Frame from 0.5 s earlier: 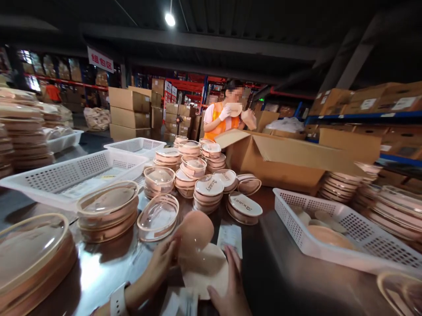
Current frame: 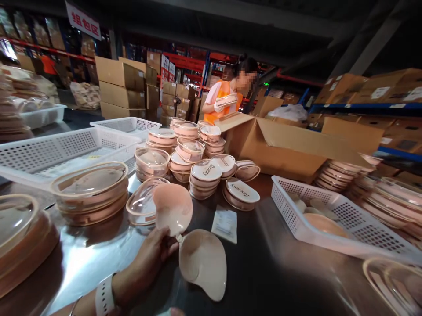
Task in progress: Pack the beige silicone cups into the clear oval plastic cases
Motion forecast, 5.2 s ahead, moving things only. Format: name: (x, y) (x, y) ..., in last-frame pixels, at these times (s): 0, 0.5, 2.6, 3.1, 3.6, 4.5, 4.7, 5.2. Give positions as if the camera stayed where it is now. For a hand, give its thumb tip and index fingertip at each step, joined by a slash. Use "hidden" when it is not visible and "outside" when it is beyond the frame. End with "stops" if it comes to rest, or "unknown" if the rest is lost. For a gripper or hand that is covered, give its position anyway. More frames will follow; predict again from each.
clear oval plastic case: (145, 202) (145, 202) (145, 202) (145, 202) (145, 202) (145, 202) (149, 200) (155, 205)
pair of beige silicone cups: (185, 237) (183, 252) (180, 259) (207, 245) (186, 258) (214, 254) (213, 251) (214, 243)
yellow card in clear sleeve: hidden (226, 241) (183, 229) (192, 240) (181, 222) hidden hidden hidden
left hand: (173, 226)/(176, 225) (175, 232)/(175, 239) (189, 249)/(187, 244) (197, 274)/(194, 256) (184, 239)/(183, 236) (187, 282)/(197, 228) (164, 219)/(168, 201) (194, 262)/(198, 239)

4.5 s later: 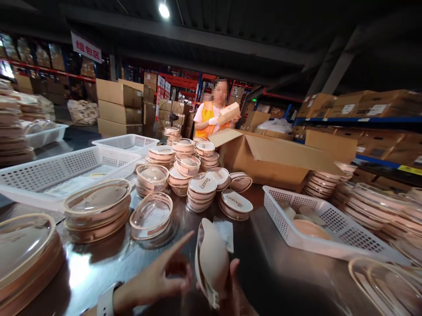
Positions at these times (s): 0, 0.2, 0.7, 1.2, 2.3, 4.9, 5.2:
clear oval plastic case: (152, 218) (151, 214) (157, 220) (157, 220) (157, 220) (169, 224) (168, 236)
pair of beige silicone cups: (212, 262) (211, 259) (212, 252) (212, 250) (204, 262) (306, 189) (302, 205)
small white sachet: (225, 234) (225, 234) (225, 234) (225, 234) (225, 234) (225, 234) (222, 248)
left hand: (189, 285)/(196, 238) (165, 232)/(169, 215) (194, 270)/(197, 250) unknown
right hand: (232, 264)/(197, 267) (230, 264)/(204, 262) (221, 267)/(211, 241) (218, 267)/(205, 246) (222, 250)/(208, 250) (279, 203)/(281, 202) (215, 268)/(215, 243)

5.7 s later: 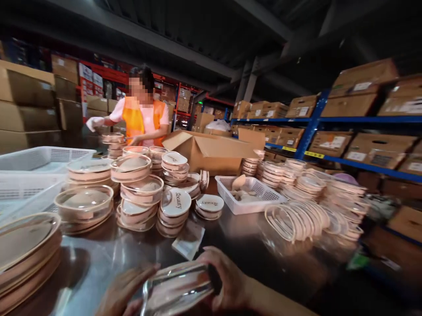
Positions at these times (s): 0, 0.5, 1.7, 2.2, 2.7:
clear oval plastic case: (178, 288) (273, 222) (267, 221) stops
clear oval plastic case: (175, 204) (175, 204) (175, 211) (164, 240) (160, 246)
small white sachet: (189, 241) (189, 241) (154, 273) hidden hidden
left hand: (142, 297)/(157, 268) (147, 294)/(167, 289) (146, 275)/(146, 266) (141, 266)/(133, 239) (150, 268)/(145, 238)
right hand: (208, 294)/(201, 256) (276, 230)/(281, 219) (181, 232)/(176, 221) (197, 234)/(184, 225) (167, 273)/(153, 305)

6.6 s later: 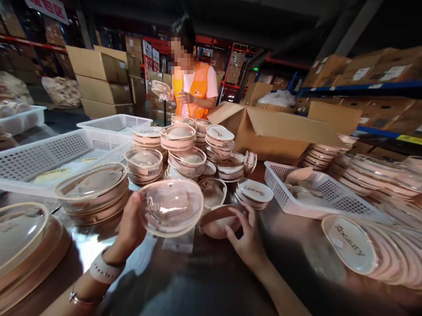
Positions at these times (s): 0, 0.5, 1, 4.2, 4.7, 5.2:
clear oval plastic case: (171, 208) (200, 241) (156, 215) (156, 215) (175, 221) (199, 229)
pair of beige silicone cups: (221, 223) (224, 232) (227, 241) (216, 256) (353, 194) (353, 194)
left hand: (143, 191)/(155, 186) (170, 220)/(174, 211) (150, 198)/(137, 187) unknown
right hand: (229, 226)/(228, 213) (232, 228)/(229, 223) (221, 255)/(215, 216) (222, 236)/(211, 226) unknown

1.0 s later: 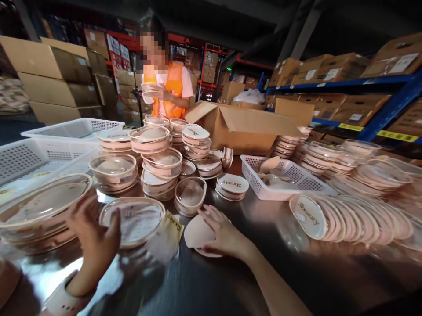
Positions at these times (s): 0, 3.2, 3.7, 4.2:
clear oval plastic case: (132, 221) (132, 221) (151, 225) (173, 229)
pair of beige silicone cups: (203, 235) (186, 253) (300, 175) (300, 175)
right hand: (203, 250)/(196, 213) (199, 232)/(192, 224) unknown

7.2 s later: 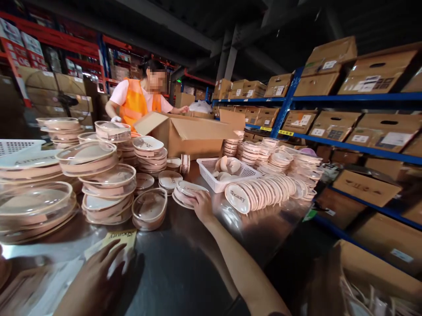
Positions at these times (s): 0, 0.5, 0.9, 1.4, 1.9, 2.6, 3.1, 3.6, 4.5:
clear oval plastic case: (237, 198) (250, 210) hidden hidden hidden hidden hidden hidden hidden
clear oval plastic case: (190, 194) (185, 218) (185, 218) (185, 218) (185, 218) (180, 213) (132, 234) (141, 235) (133, 244)
left hand: (121, 262)/(126, 246) (123, 264)/(131, 252) (130, 270)/(140, 259) (126, 272)/(136, 259) (129, 274)/(138, 264) (128, 262)/(131, 235) (116, 250)/(103, 227) (125, 270)/(108, 230) (101, 243)/(116, 235)
right hand: (190, 199)/(189, 195) (264, 210)/(266, 208) unknown

